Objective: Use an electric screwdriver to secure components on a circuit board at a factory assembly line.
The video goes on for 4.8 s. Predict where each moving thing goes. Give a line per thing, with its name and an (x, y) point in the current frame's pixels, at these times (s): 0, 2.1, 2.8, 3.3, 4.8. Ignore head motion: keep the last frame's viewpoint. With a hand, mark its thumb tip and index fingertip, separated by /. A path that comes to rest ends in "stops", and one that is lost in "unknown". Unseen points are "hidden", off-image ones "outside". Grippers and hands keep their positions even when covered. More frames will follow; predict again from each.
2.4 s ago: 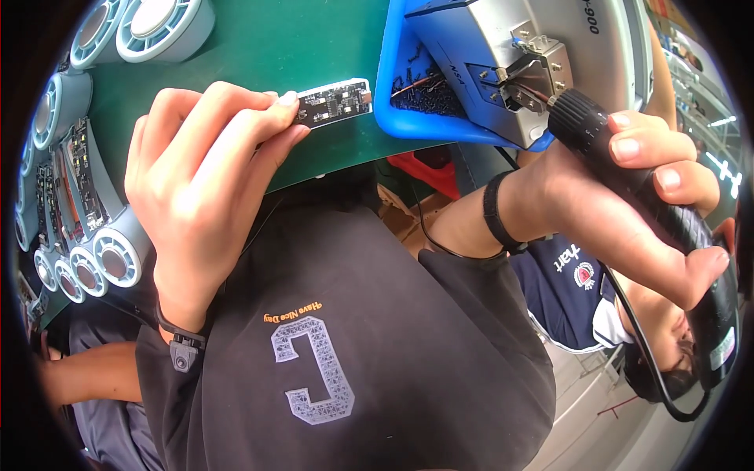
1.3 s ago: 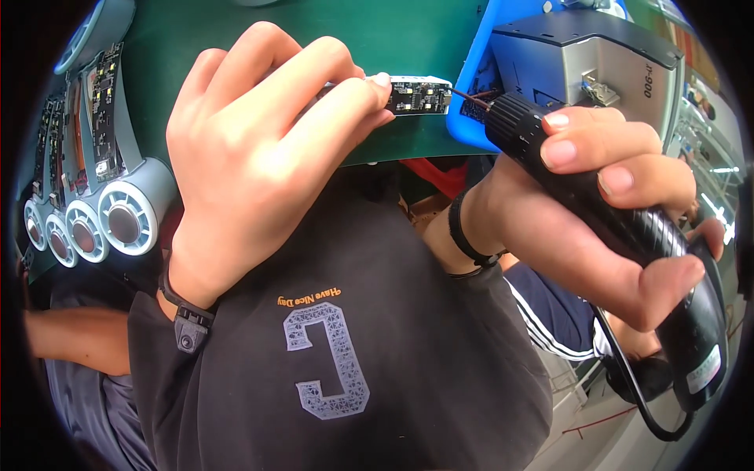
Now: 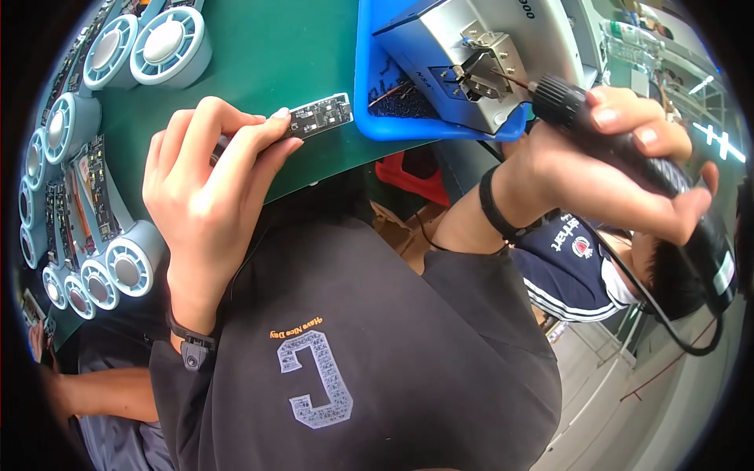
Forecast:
black electric screwdriver: (646, 167) (510, 168) (629, 142) (485, 230) (629, 146)
light blue handheld fan with exposed circuit board: (271, 127) hidden (271, 131) (252, 145) (259, 139)
right hand: (706, 211)/(697, 138) (608, 236)/(569, 111) (699, 172)/(657, 100) (630, 372)/(658, 245) (699, 169)/(661, 118)

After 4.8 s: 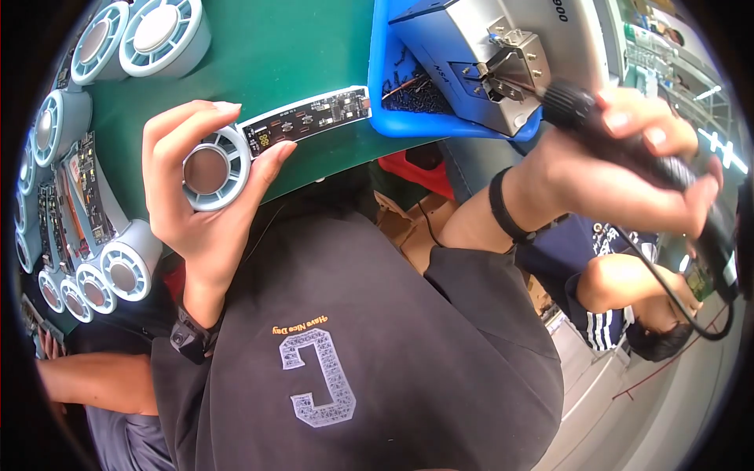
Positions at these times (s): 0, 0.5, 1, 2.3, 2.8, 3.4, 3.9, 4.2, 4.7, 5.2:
black electric screwdriver: (646, 162) (656, 180) (520, 279) (533, 266) (488, 239) (430, 252) (336, 109) (328, 28) (463, 40) (539, 196)
light blue handheld fan with exposed circuit board: (257, 138) (260, 135) (263, 137) (252, 149) (257, 79) (243, 73) stops
light blue handheld fan with exposed circuit board: (167, 33) (167, 33) (167, 33) (167, 33) (167, 33) outside outside hidden (240, 366) (253, 184)
left hand: (281, 140)/(231, 101) (285, 143)/(236, 101) (288, 142)/(242, 91) (270, 160)/(248, 119) (262, 105)/(266, 58) (227, 13)/outside outside outside (229, 294)/(220, 295) (256, 196)/(253, 175)
right hand: (711, 196)/(680, 139) (720, 235)/(688, 171) (665, 353)/(653, 243) (390, 288)/(499, 134) (465, 214)/(516, 174) (366, 236)/(436, 184) (272, 94)/(322, 27) (256, 24)/outside outside (533, 183)/(561, 93)

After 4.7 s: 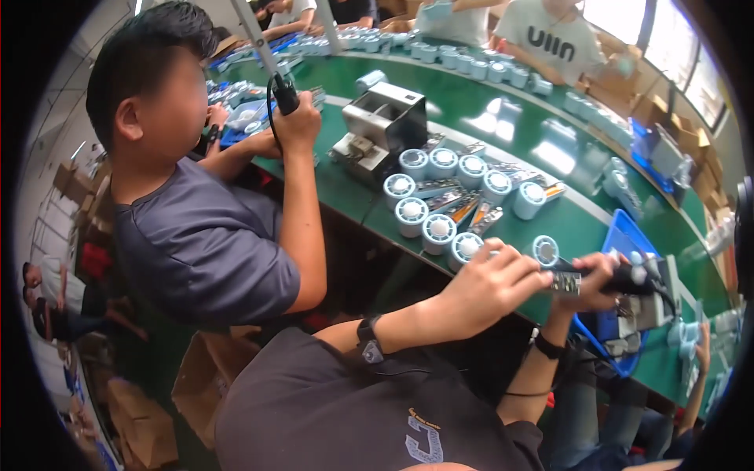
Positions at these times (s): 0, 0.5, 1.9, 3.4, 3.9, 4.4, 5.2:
black electric screwdriver: (613, 278) (625, 324) (655, 309) (652, 337) (643, 296) (607, 325) (605, 325)
light blue handheld fan with exposed circuit board: (544, 280) (536, 285) (538, 290) (532, 293) (529, 296) (535, 292) (533, 288)
left hand: (526, 287)/(547, 272) (520, 299)/(530, 289) (528, 297)/(539, 290) (528, 300)/(539, 292) (524, 301)/(536, 293) (535, 302)/(541, 294) (538, 299)/(542, 289)
right hand: (606, 257)/(619, 253) (623, 313)/(636, 294) (694, 305)/(684, 302) (682, 324)/(675, 314) (671, 304)/(665, 301) (634, 306)/(640, 290) (627, 309)/(628, 298)

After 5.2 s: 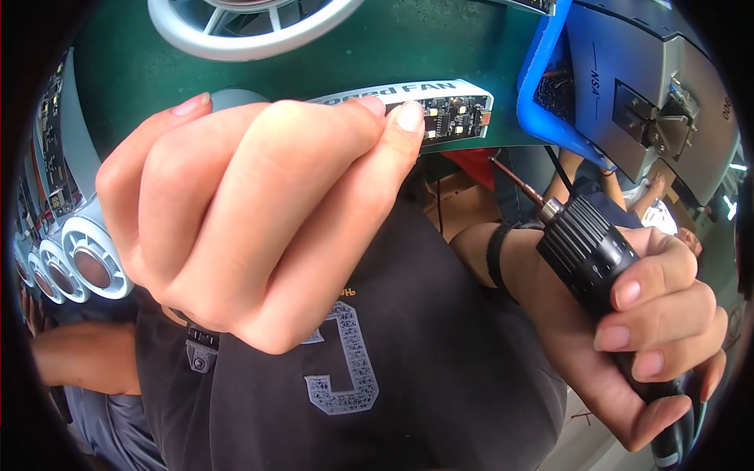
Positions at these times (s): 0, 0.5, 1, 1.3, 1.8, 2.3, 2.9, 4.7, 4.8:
black electric screwdriver: (624, 306) (617, 305) (561, 361) (556, 367) (585, 368) (561, 421) (538, 388) (622, 289) (618, 293)
light blue handheld fan with exposed circuit board: (359, 112) (327, 147) (327, 147) (327, 147) (327, 147) (327, 147) (327, 147) (364, 131) (367, 130)
left hand: (396, 140)/(401, 119) (451, 219)/(427, 189) (396, 236)/(387, 217) (376, 238)/(365, 210) (435, 229)/(418, 196) (424, 205)/(409, 171) (421, 209)/(416, 203) (351, 132)/(371, 114) (352, 131)/(371, 113)
right hand: (643, 434)/(685, 377) (672, 402)/(691, 366) (618, 465)/(658, 423) outside/(634, 444) outside/(642, 435) outside outside (674, 391)/(683, 335) (673, 393)/(681, 336)

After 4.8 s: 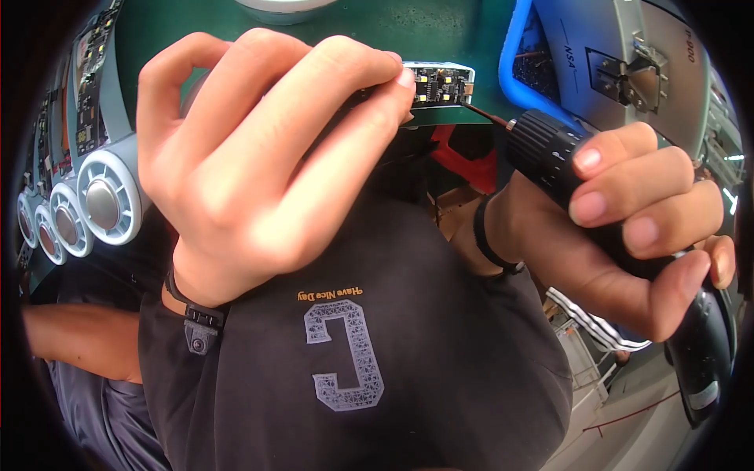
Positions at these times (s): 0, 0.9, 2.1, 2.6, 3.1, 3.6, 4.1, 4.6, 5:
black electric screwdriver: (624, 230) (721, 183) (613, 275) (674, 251) (732, 197) (708, 261) (724, 196) (728, 172) (734, 192)
light blue handheld fan with exposed circuit board: (377, 92) (342, 116) (373, 109) (366, 99) (350, 109) (358, 105) (352, 108) (373, 105) (361, 105)
left hand: (363, 98)/(380, 76) (358, 120)/(324, 45) (372, 122)/(380, 48) (385, 127)/(379, 57) (374, 126)/(352, 56) (372, 124)/(368, 64) (371, 127)/(358, 70) (387, 123)/(384, 68) (381, 124)/(370, 67)

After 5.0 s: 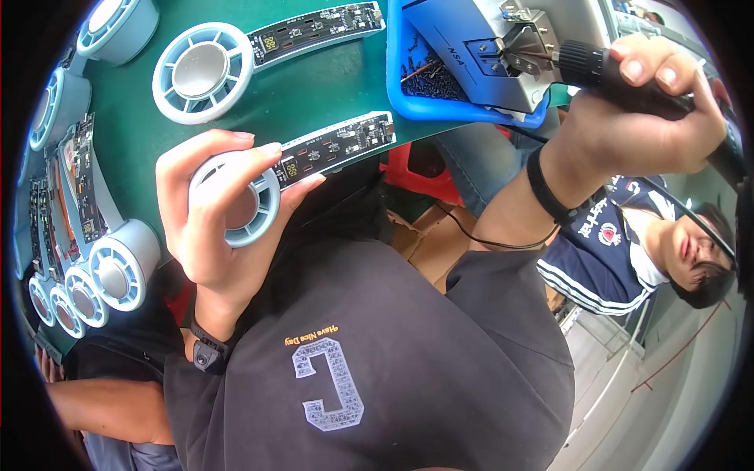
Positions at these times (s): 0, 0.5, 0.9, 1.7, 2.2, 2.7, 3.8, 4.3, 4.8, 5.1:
black electric screwdriver: (654, 92) (654, 131) (623, 113) (511, 110) (400, 105) (474, 223) (347, 203) (306, 347) (501, 323) (408, 268)
light blue handheld fan with exposed circuit board: (278, 172) (278, 174) (253, 164) (264, 156) (278, 140) (246, 170) (257, 157) (263, 157) (243, 105) (243, 105)
left hand: (304, 180)/(269, 145) (301, 183)/(262, 148) (269, 161)/(238, 133) (287, 167)/(262, 134) (294, 143)/(264, 104) (282, 166)/(237, 125) (274, 162)/(243, 117) (283, 161)/(258, 128) (271, 132)/(255, 102) (351, 260)/(338, 194)

